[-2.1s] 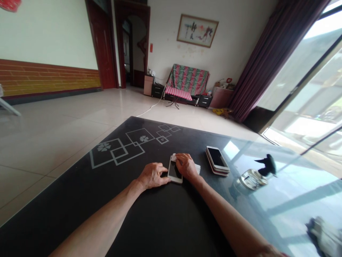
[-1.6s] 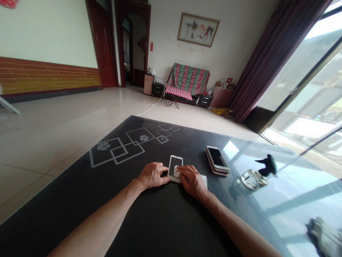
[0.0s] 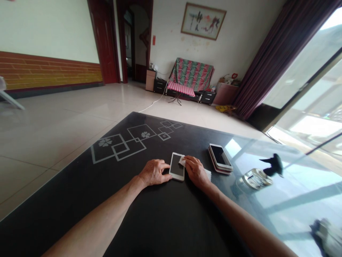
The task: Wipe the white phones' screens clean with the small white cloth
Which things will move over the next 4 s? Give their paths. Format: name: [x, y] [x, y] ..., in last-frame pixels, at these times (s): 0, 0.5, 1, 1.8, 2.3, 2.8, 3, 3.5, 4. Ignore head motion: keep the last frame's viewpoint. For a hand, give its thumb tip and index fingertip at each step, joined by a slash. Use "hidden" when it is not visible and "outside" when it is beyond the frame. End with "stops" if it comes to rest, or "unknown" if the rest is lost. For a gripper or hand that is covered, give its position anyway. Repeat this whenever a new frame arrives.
small white cloth: [194, 168] [194, 167] [195, 176] [193, 167] [196, 183] [192, 175] [191, 166] [190, 163] [191, 175]
right hand: [186, 163]/[181, 160] [186, 161]/[180, 160] [187, 171]/[179, 169] [184, 161]/[179, 159] [183, 175]/[177, 173] [183, 168]/[177, 167] [183, 159]/[178, 159] [182, 157]/[177, 155] [181, 170]/[174, 166]

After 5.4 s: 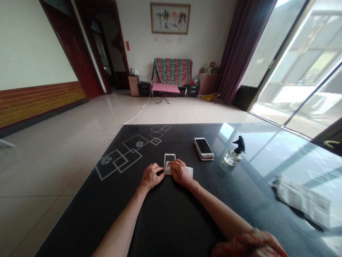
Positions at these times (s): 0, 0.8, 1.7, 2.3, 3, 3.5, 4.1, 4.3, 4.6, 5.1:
small white cloth: [181, 170] [177, 163] [175, 157] [179, 171] [179, 172] [178, 168] [179, 171] [183, 175] [179, 172] [187, 173]
right hand: [171, 167]/[166, 166] [169, 162]/[164, 161] [166, 154]/[163, 155] [167, 169]/[162, 168] [167, 170]/[162, 168] [168, 167]/[163, 165] [167, 171]/[162, 169] [170, 174]/[164, 171] [168, 172]/[163, 170] [177, 172]/[171, 169]

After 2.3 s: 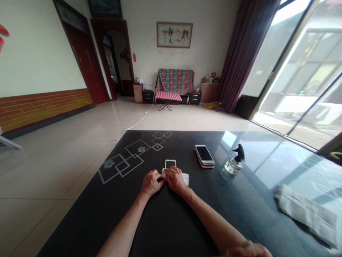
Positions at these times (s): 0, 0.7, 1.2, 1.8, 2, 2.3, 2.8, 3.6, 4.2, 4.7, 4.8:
small white cloth: [179, 177] [179, 178] [178, 174] [179, 178] [183, 181] [180, 179] [187, 180] [184, 173] [183, 168] [183, 174] [184, 178]
left hand: [165, 179]/[163, 180] [165, 179]/[162, 179] [164, 179]/[162, 179] [161, 178]/[162, 177] [160, 178]/[162, 176] [160, 178]/[162, 176] [166, 179]/[164, 175] stops
right hand: [167, 175]/[163, 173] [168, 176]/[163, 174] [169, 173]/[163, 171] [168, 177]/[163, 175] [171, 180]/[165, 177] [168, 178]/[164, 175] [177, 178]/[171, 175] [176, 172]/[171, 170] [175, 164]/[171, 165] [174, 170]/[170, 170] [174, 175]/[169, 174]

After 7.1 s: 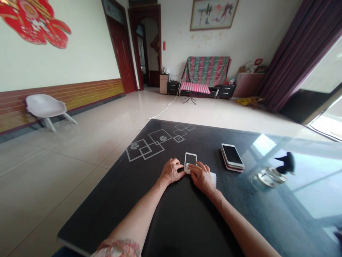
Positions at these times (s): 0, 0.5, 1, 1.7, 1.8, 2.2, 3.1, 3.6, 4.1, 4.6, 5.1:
small white cloth: [202, 175] [202, 160] [206, 174] [206, 166] [207, 171] [207, 169] [205, 158] [202, 154] [202, 153] [202, 153] [203, 163]
left hand: [186, 171]/[184, 167] [185, 172]/[185, 167] [185, 172]/[185, 166] [185, 172]/[185, 166] [185, 172]/[185, 166] [184, 171]/[184, 166] [185, 168]/[184, 162] [185, 163]/[184, 160] stops
right hand: [192, 170]/[187, 166] [194, 155]/[190, 155] [195, 169]/[190, 166] [197, 161]/[192, 161] [198, 166]/[193, 165] [199, 164]/[193, 163] [197, 153]/[193, 153] [195, 149]/[191, 149] [196, 149]/[192, 148] [196, 150]/[193, 149] [198, 162]/[193, 161]

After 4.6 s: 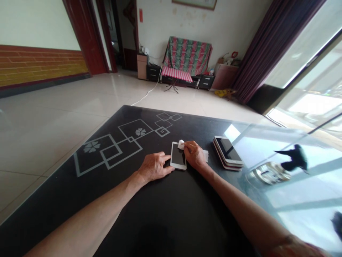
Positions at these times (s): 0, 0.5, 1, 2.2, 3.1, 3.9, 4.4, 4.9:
small white cloth: [193, 151] [197, 166] [191, 149] [186, 147] [183, 148] [185, 151] [188, 158] [186, 163]
left hand: [173, 167]/[171, 160] [173, 168]/[171, 161] [173, 168]/[171, 162] [172, 168]/[169, 163] [173, 167]/[169, 164] [171, 166]/[169, 158] [172, 168]/[172, 151] [172, 169]/[171, 152]
right hand: [185, 146]/[181, 146] [189, 165]/[182, 162] [185, 146]/[179, 147] [178, 146]/[173, 145] [175, 147]/[169, 146] [178, 150]/[172, 150] [178, 155]/[173, 156] [178, 163]/[173, 165]

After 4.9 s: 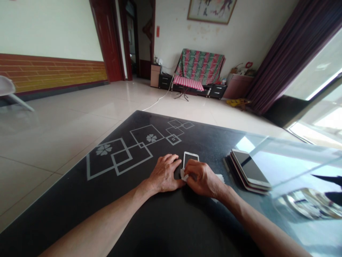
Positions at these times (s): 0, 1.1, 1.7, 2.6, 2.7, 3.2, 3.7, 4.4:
small white cloth: [201, 178] [202, 178] [206, 175] [208, 180] [208, 180] [209, 182] [212, 181] [208, 176]
left hand: [184, 182]/[183, 163] [181, 182]/[184, 164] [184, 182]/[184, 163] [185, 182]/[184, 164] [185, 182]/[184, 164] [183, 182]/[185, 164] [181, 183]/[185, 164] [177, 177]/[185, 164]
right hand: [192, 176]/[186, 179] [191, 177]/[185, 176] [197, 172]/[190, 170] [196, 180]/[189, 177] [196, 178]/[191, 178] [200, 183]/[194, 182] [204, 182]/[199, 183] [199, 174]/[193, 175]

